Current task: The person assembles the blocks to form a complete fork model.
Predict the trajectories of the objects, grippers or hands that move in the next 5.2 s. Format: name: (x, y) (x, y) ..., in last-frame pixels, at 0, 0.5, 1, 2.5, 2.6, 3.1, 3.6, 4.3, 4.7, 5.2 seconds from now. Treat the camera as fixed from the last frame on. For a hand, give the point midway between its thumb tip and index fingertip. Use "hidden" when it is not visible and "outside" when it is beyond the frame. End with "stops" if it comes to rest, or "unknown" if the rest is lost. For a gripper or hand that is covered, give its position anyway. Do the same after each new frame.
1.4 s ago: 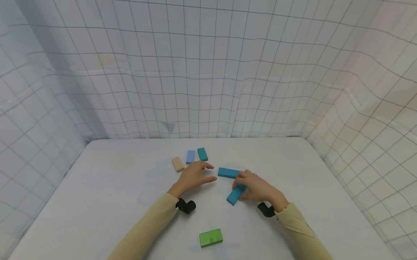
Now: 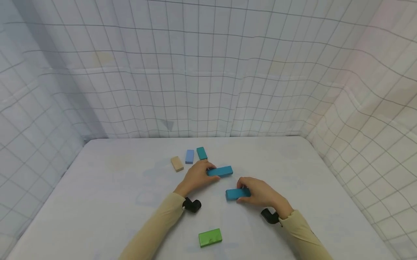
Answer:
long blue block: (220, 172) (206, 173) (196, 180) (203, 189) stops
long blue block: (238, 194) (236, 193) (233, 191) (222, 175) (222, 175) (219, 174) (218, 170) (210, 169) stops
left hand: (211, 174) (197, 177) (189, 183) (194, 190) (195, 192) (195, 198) (196, 198) stops
right hand: (231, 196) (229, 196) (226, 195) (215, 178) (214, 178) (212, 175) (211, 172) (206, 171) stops

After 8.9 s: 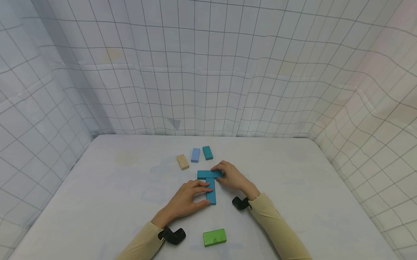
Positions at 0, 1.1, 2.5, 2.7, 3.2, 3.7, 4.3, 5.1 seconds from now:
lime green block: (214, 238) (214, 238) (214, 238) (214, 238) (217, 229) (219, 226) (219, 228) (220, 230)
right hand: (207, 175) (208, 175) (207, 238) (207, 240) (208, 232) (208, 227) (208, 228) (214, 230)

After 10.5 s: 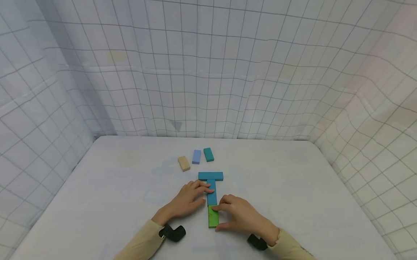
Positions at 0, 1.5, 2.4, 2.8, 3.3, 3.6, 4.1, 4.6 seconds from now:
left hand: (203, 195) (209, 204) stops
right hand: (207, 219) (207, 219) (213, 201) (214, 176) (206, 159) (202, 157) stops

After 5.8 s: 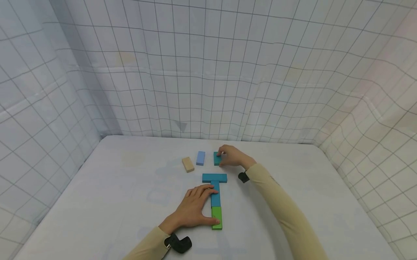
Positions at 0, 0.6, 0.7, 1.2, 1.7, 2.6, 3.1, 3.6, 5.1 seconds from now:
short teal block: (218, 158) (218, 159) (218, 158) (223, 159) (226, 163) (225, 166) stops
right hand: (212, 161) (214, 161) (214, 161) (217, 162) (220, 166) stops

